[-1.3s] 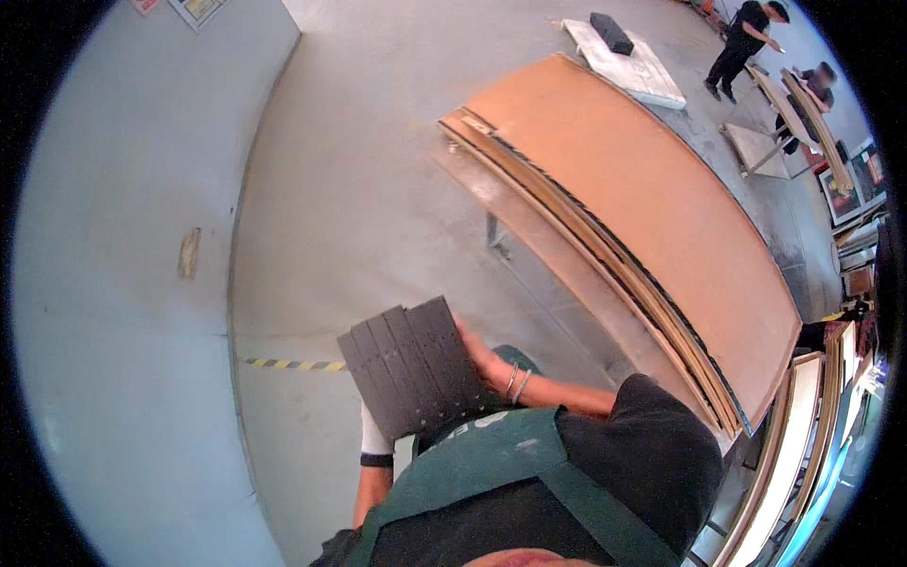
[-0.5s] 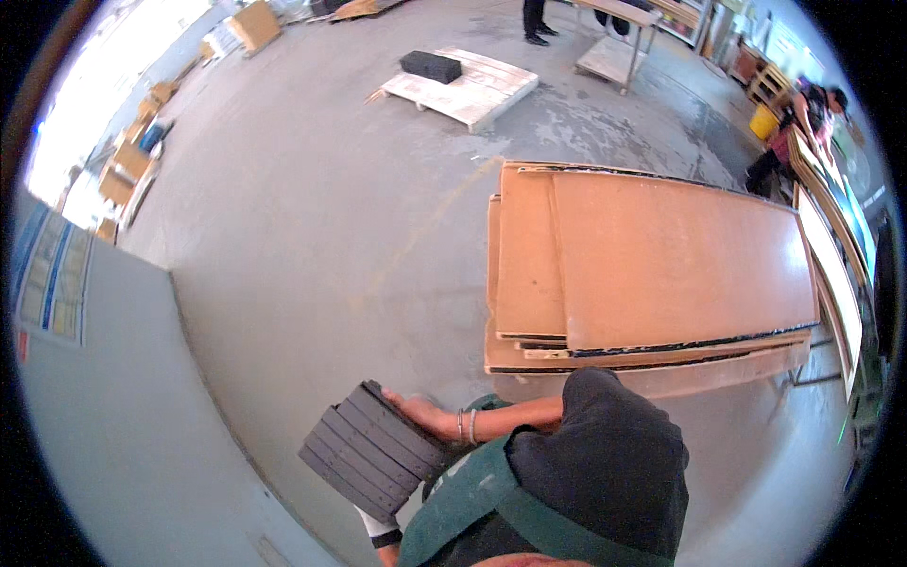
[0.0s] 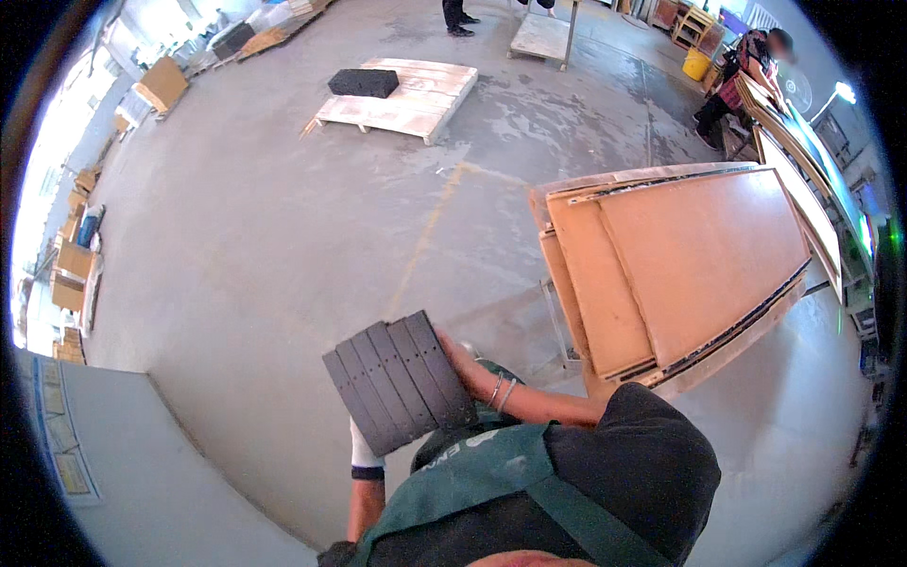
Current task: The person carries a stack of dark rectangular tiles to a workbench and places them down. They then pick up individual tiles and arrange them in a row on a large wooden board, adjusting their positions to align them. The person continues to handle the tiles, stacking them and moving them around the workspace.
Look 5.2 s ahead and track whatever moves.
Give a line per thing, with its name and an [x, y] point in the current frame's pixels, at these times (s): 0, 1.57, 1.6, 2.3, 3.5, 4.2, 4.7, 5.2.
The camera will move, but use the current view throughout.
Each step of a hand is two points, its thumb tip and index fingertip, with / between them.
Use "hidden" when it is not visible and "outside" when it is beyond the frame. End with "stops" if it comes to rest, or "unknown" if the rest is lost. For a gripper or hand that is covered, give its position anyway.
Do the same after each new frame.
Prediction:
large stack of dark tiles: [398, 381] [434, 81] [436, 80] [428, 116] [421, 121] stops
left hand: [350, 402]/[367, 388] [410, 65]/[413, 68] [412, 64]/[416, 67] [413, 101]/[413, 99] [406, 103]/[410, 109] [406, 99]/[405, 104] stops
right hand: [436, 331]/[422, 343] [454, 55]/[444, 62] [456, 55]/[446, 61] [442, 102]/[437, 104] [437, 104]/[432, 106] [441, 111]/[435, 114] [435, 105]/[435, 108] [444, 97]/[438, 103]

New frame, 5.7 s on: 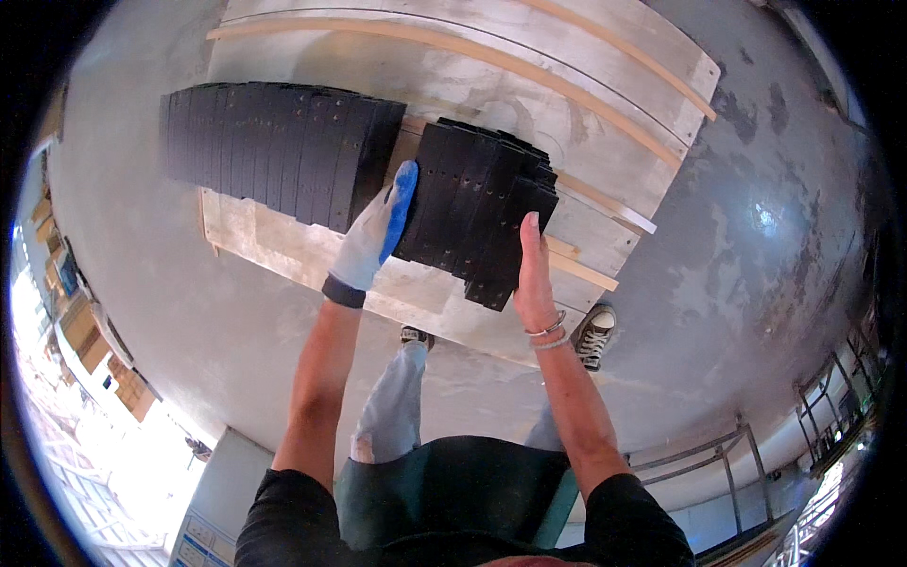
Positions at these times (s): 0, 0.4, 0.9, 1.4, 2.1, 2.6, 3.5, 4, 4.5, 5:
large stack of dark tiles: [475, 206] [446, 190] [457, 189] [471, 189] [445, 188] [451, 180] stops
left hand: [398, 210]/[402, 176] [362, 321]/[339, 267] [367, 256]/[415, 241] [405, 251]/[449, 220] [390, 246]/[418, 219] [354, 222]/[373, 196] [464, 454]/[466, 418] [576, 491]/[561, 466] [676, 522]/[665, 503] [714, 524]/[715, 506]
right hand: [532, 215]/[519, 214] [494, 195]/[492, 195] [562, 91]/[542, 96] [463, 67]/[472, 108] [442, 51]/[473, 76] [348, 93]/[378, 96] [532, 536]/[524, 533] [560, 532]/[552, 526] [550, 540]/[545, 531] [590, 533]/[586, 525]

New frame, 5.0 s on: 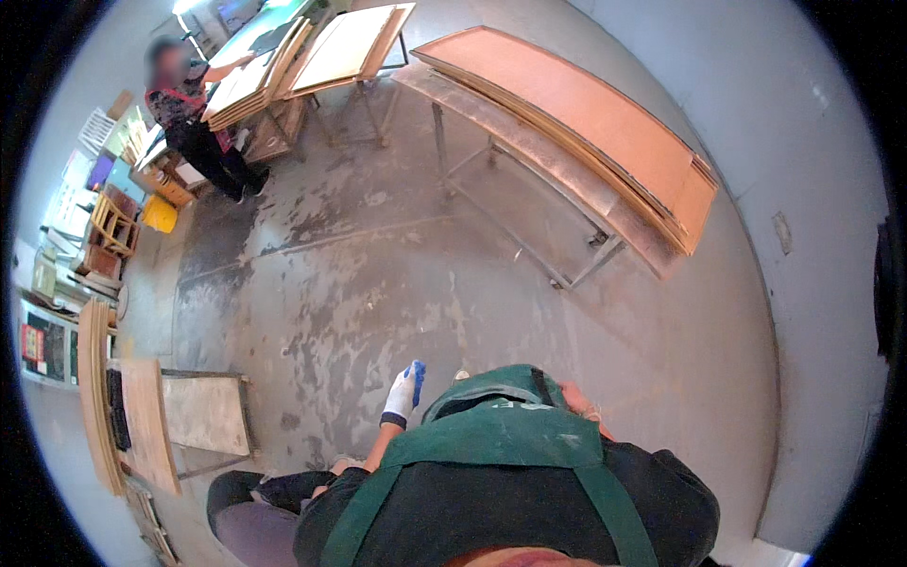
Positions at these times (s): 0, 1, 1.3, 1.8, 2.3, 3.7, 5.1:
wheeled table stacked with boards: [574, 142] [574, 142] [574, 142] [574, 142] [574, 142] [574, 142] [521, 140]
left hand: [421, 371]/[421, 366] [569, 337]/[578, 326] [561, 329]/[566, 318] [611, 339]/[601, 340] [666, 299]/[658, 306] [609, 141]/[602, 145] [591, 135]/[580, 150]
right hand: [553, 386]/[551, 390] [625, 404]/[618, 407] [658, 358]/[650, 361] [707, 279]/[701, 281] [717, 258]/[713, 262] [520, 60]/[519, 67] [467, 73]/[472, 77]

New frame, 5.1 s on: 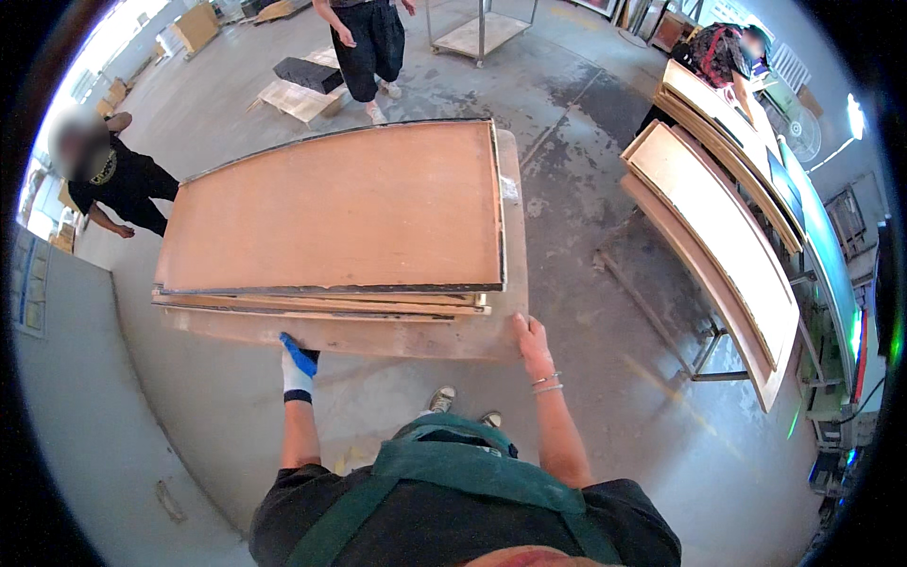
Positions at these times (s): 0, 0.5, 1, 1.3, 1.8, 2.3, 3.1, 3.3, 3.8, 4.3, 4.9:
wheeled table stacked with boards: [340, 234] [384, 243] [389, 232] [634, 142] stops
large rimmed wooden board: [723, 227] [723, 227] [723, 227] [723, 227] [723, 227] [745, 251] [753, 246] [747, 241] [725, 222] [643, 215] [502, 235]
left hand: [278, 332]/[295, 324] [281, 330]/[297, 320] [321, 337]/[340, 329] [469, 339]/[475, 347] [669, 239]/[668, 254] [691, 233]/[686, 251] [713, 232]/[712, 237] [713, 222]/[710, 235] [685, 244]/[680, 227] [571, 274]/[558, 273] [345, 325]/[348, 320]
right hand: [516, 314]/[514, 330] [506, 311]/[502, 322] [520, 321]/[515, 332] [658, 329]/[654, 331] [756, 347]/[754, 347] [783, 357]/[783, 364] [793, 336]/[786, 345] [788, 329]/[779, 331] [786, 308]/[782, 311] [751, 236]/[751, 248] [654, 201]/[658, 211]

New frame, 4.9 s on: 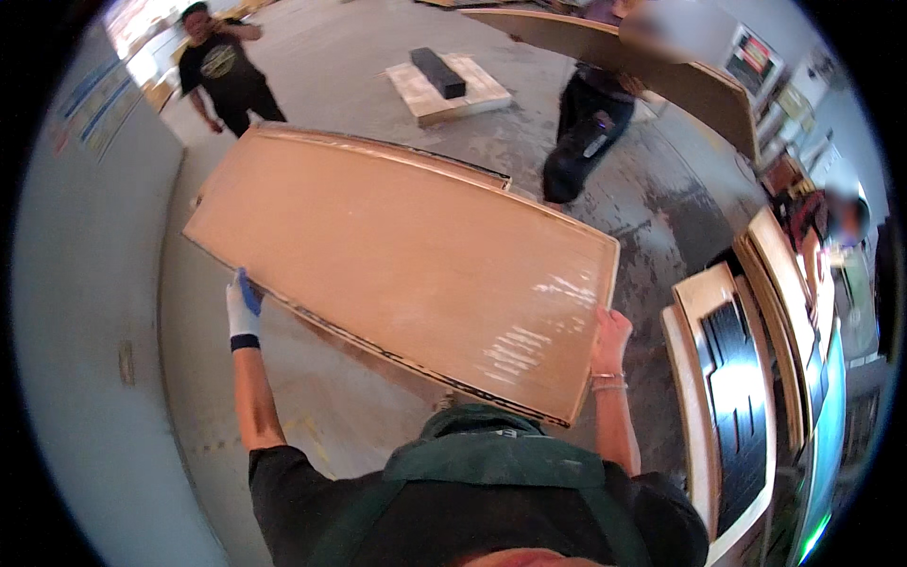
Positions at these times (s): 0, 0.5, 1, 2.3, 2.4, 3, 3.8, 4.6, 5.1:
large rimmed wooden board: [411, 262] [408, 240] [332, 237] hidden hidden hidden hidden hidden hidden
left hand: [240, 266]/[249, 265] [294, 300]/[297, 296] [401, 386]/[398, 388] [707, 351]/[722, 341] [708, 349]/[723, 340] [706, 349]/[720, 338] [709, 344]/[724, 332] [702, 318]/[704, 300] [708, 334]/[710, 315]
right hand: [599, 306]/[597, 320] [517, 277]/[524, 280] [587, 401]/[584, 403] [702, 376]/[716, 370] [702, 376]/[715, 370] [718, 345]/[729, 342] [721, 342]/[731, 334] [704, 351]/[717, 341] [704, 351]/[718, 340]

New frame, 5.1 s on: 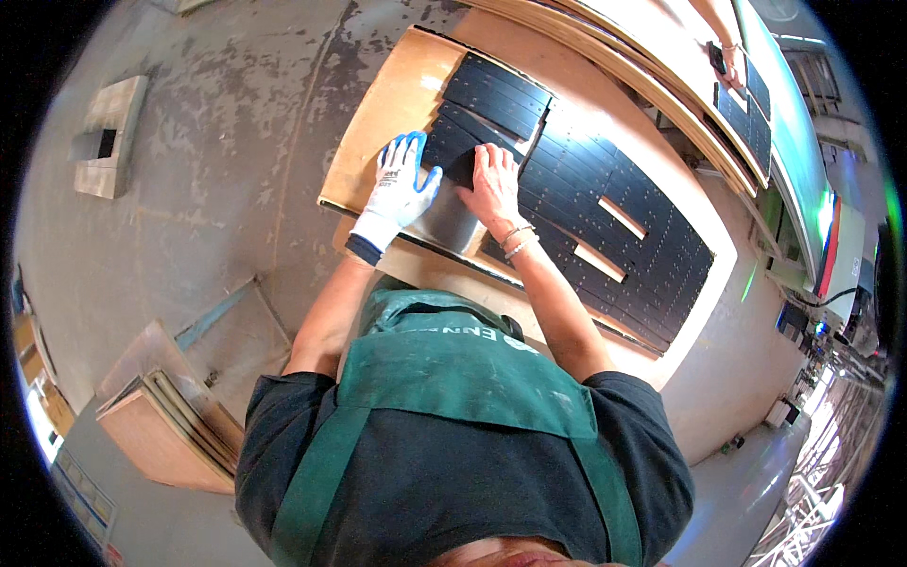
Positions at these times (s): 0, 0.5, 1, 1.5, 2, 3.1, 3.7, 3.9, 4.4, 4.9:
large wooden board covered with tiles: [541, 191] [541, 191] [541, 191] [541, 191] [541, 191] [547, 199] [560, 189] [553, 191] stops
small stack of dark tiles: [472, 145] [476, 136] [489, 103] [490, 107] [485, 105] [484, 127] [494, 108] [491, 111] [431, 292] [408, 287]
left hand: [437, 172]/[419, 134] [431, 173]/[420, 138] [414, 164]/[399, 135] [312, 184]/[308, 182] [324, 236]/[341, 230] [321, 213]/[329, 214] [329, 170]/[337, 165] [324, 207]/[331, 198] [385, 297]/[382, 287] [396, 292]/[383, 269]
right hand: [460, 189]/[477, 150] [467, 183]/[478, 129] [495, 137]/[502, 89] [485, 142]/[502, 103] [482, 139]/[498, 98] [483, 157]/[497, 117] [486, 130]/[506, 94] [478, 136]/[506, 100] [427, 317]/[451, 278] [402, 308]/[427, 278]

